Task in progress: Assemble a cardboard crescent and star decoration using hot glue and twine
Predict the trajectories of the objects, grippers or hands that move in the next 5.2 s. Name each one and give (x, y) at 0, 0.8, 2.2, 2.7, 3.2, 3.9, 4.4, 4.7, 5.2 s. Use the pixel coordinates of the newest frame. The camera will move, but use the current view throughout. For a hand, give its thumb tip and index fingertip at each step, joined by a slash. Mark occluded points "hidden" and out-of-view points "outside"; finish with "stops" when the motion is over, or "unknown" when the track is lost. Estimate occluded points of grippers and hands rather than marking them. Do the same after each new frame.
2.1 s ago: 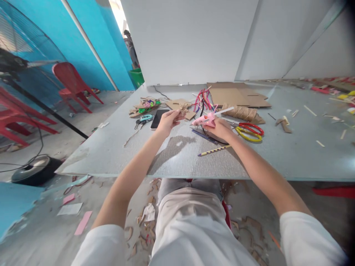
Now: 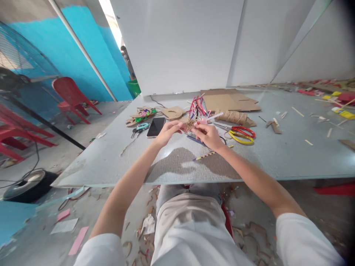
small twine-wrapped cardboard star: (189, 126) (186, 134) (188, 133) (189, 134) (189, 137) (187, 131) stops
left hand: (184, 123)/(186, 128) (187, 133)/(185, 137) (188, 132)/(187, 134) (190, 134)/(188, 135) (191, 136)/(189, 136) (187, 129)/(185, 129) stops
right hand: (192, 130)/(192, 134) (189, 137)/(195, 140) (192, 131)/(192, 132) stops

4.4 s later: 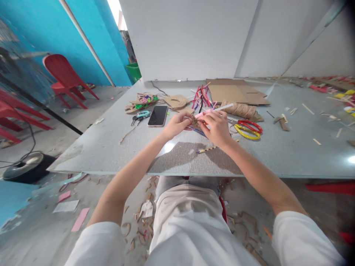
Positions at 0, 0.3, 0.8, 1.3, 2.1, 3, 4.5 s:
left hand: (195, 120)/(193, 120) (196, 121)/(192, 120) (195, 121)/(192, 120) (194, 121)/(193, 120) (195, 123)/(196, 119) (196, 127)/(199, 122) (193, 121)/(192, 116)
right hand: (199, 121)/(197, 121) (199, 121)/(197, 120) (198, 122)/(195, 123) (199, 121)/(198, 122) (201, 120)/(198, 122) (201, 125)/(206, 125) (199, 123)/(195, 123)

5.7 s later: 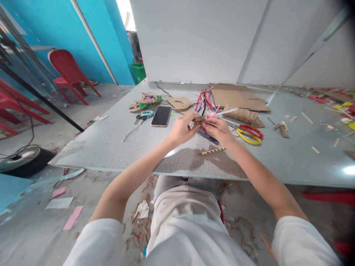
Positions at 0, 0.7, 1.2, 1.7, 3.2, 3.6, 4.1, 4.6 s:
right hand: (201, 125)/(200, 125) (205, 120)/(205, 120) (202, 121)/(203, 124) (203, 123)/(204, 126) (204, 122)/(202, 122) (203, 124)/(201, 124) (203, 118)/(203, 121) (204, 119)/(205, 122)

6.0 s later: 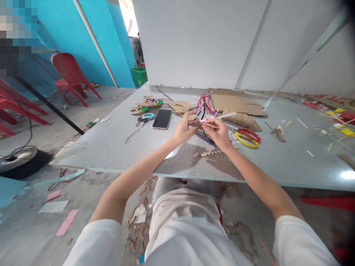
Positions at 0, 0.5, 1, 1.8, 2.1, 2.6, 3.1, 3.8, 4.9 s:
small twine-wrapped cardboard star: (196, 123) (194, 122) (192, 121) (188, 112) (188, 112) (187, 111) (187, 113) (185, 113) (195, 117)
scissors with red and yellow handles: (244, 137) (244, 137) (243, 136) (286, 122) (265, 129) (219, 130) (218, 130) (217, 129) (270, 154)
left hand: (199, 128)/(196, 115) (198, 127)/(194, 115) (197, 124)/(193, 113) (189, 113)/(182, 106) (191, 114)/(183, 106) (193, 113)/(185, 105) (195, 115)/(186, 106) (192, 116)/(184, 104) (197, 119)/(193, 110)
right hand: (201, 125)/(204, 124) (256, 130)/(258, 130) (244, 139)/(246, 139) (271, 130)/(280, 125) (253, 133)/(262, 124) (218, 137)/(227, 125) (219, 136)/(226, 128) (218, 134)/(227, 127) (230, 128)/(234, 121)

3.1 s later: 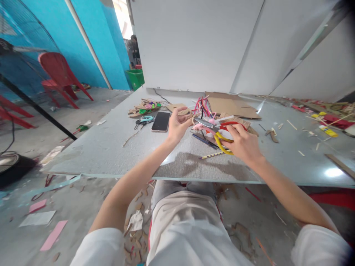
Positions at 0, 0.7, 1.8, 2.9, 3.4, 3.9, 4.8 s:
small twine-wrapped cardboard star: (188, 116) (186, 116) (195, 119) (202, 124) stops
scissors with red and yellow handles: (219, 132) (218, 132) (271, 155) stops
left hand: (196, 118)/(187, 109) (193, 119)/(185, 107) (198, 122)/(194, 113) (202, 128)/(200, 121) (204, 132)/(199, 124) (200, 128)/(198, 122) (200, 127)/(197, 121)
right hand: (219, 138)/(225, 130) (217, 136)/(225, 129) (230, 131)/(233, 123) (204, 126)/(205, 123) (204, 130)/(204, 129) (203, 133)/(202, 129) (208, 121)/(206, 132)

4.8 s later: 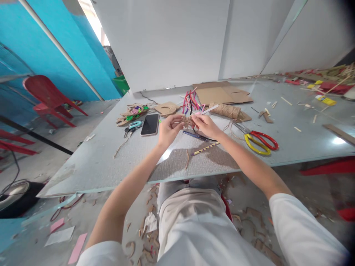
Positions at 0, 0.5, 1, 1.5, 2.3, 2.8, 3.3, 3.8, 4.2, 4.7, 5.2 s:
small twine-wrapped cardboard star: (187, 121) (180, 117) (179, 115) (181, 114) (173, 111) (174, 112) (175, 112) (175, 113) stops
scissors with red and yellow handles: (255, 139) (255, 139) (259, 136) (243, 118) (196, 123) (196, 124) (196, 126) (197, 127) (194, 126) stops
left hand: (185, 123)/(182, 118) (181, 119)/(180, 114) (179, 117)/(178, 112) (180, 114)/(179, 108) (175, 115)/(170, 104) (177, 116)/(172, 105) (178, 117)/(174, 107) (178, 117)/(175, 108) (177, 117)/(173, 106) (179, 119)/(176, 109) (179, 119)/(174, 108)
right hand: (190, 116)/(192, 127) (238, 125)/(239, 119) (260, 137)/(270, 138) (233, 124)/(242, 111) (199, 129)/(210, 118) (200, 129)/(210, 120) (200, 129)/(208, 122) (199, 130)/(210, 122) (197, 130)/(209, 121) (196, 131)/(207, 121) (195, 132)/(207, 124)

